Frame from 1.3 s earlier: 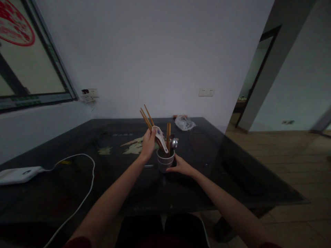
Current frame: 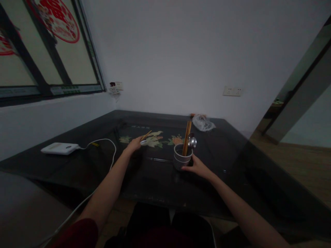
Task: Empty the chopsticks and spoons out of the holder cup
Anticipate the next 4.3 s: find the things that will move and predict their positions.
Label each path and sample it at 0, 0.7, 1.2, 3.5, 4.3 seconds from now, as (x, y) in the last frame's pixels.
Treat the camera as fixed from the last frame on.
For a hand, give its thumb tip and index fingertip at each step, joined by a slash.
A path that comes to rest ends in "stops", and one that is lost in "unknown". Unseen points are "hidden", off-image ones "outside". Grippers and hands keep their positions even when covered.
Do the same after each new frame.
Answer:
chopsticks with white spoon: (142, 141) (143, 142) (142, 144) (145, 149) hidden

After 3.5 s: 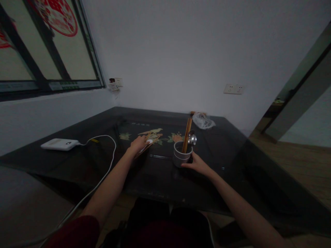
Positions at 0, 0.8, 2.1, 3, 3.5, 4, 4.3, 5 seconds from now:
chopsticks with metal spoon: (188, 138) (188, 138) (188, 136) (182, 131) (178, 123) (148, 114) (134, 134) (137, 140)

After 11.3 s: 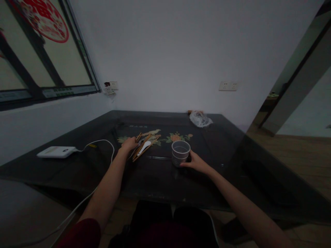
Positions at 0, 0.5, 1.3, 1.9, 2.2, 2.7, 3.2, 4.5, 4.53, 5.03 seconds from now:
gray holder cup: (180, 154) (181, 154) (181, 154) (181, 154) (181, 154) (181, 154) (181, 154) (126, 132) stops
left hand: (140, 144)/(137, 143) (140, 144)/(139, 141) (140, 141)/(138, 139) (139, 145)/(136, 144) (139, 143)/(136, 144) (139, 142)/(138, 142) (169, 157)/(174, 144) (132, 137)/(124, 133) stops
right hand: (180, 165)/(180, 148) (181, 165)/(180, 147) (181, 165)/(180, 147) (181, 165)/(181, 147) (181, 165)/(180, 147) (181, 165)/(181, 147) (180, 165)/(181, 147) (182, 161)/(180, 157) stops

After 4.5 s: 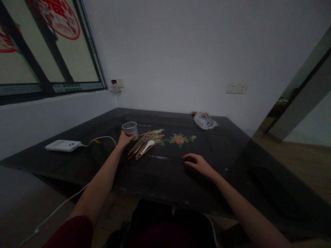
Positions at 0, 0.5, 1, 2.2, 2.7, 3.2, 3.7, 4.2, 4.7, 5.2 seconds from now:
right hand: (185, 162)/(183, 159) (186, 161)/(183, 159) (186, 161)/(183, 159) (186, 159)/(191, 163) (186, 161)/(190, 165) stops

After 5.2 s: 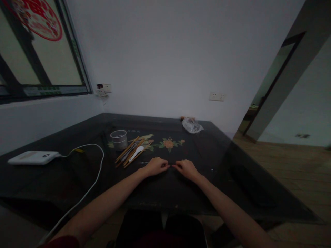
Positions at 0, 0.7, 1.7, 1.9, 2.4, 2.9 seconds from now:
right hand: (173, 165)/(178, 169) (174, 165)/(178, 169) (175, 160)/(180, 166) (176, 160)/(181, 166) (178, 159)/(183, 166) (179, 159)/(184, 165)

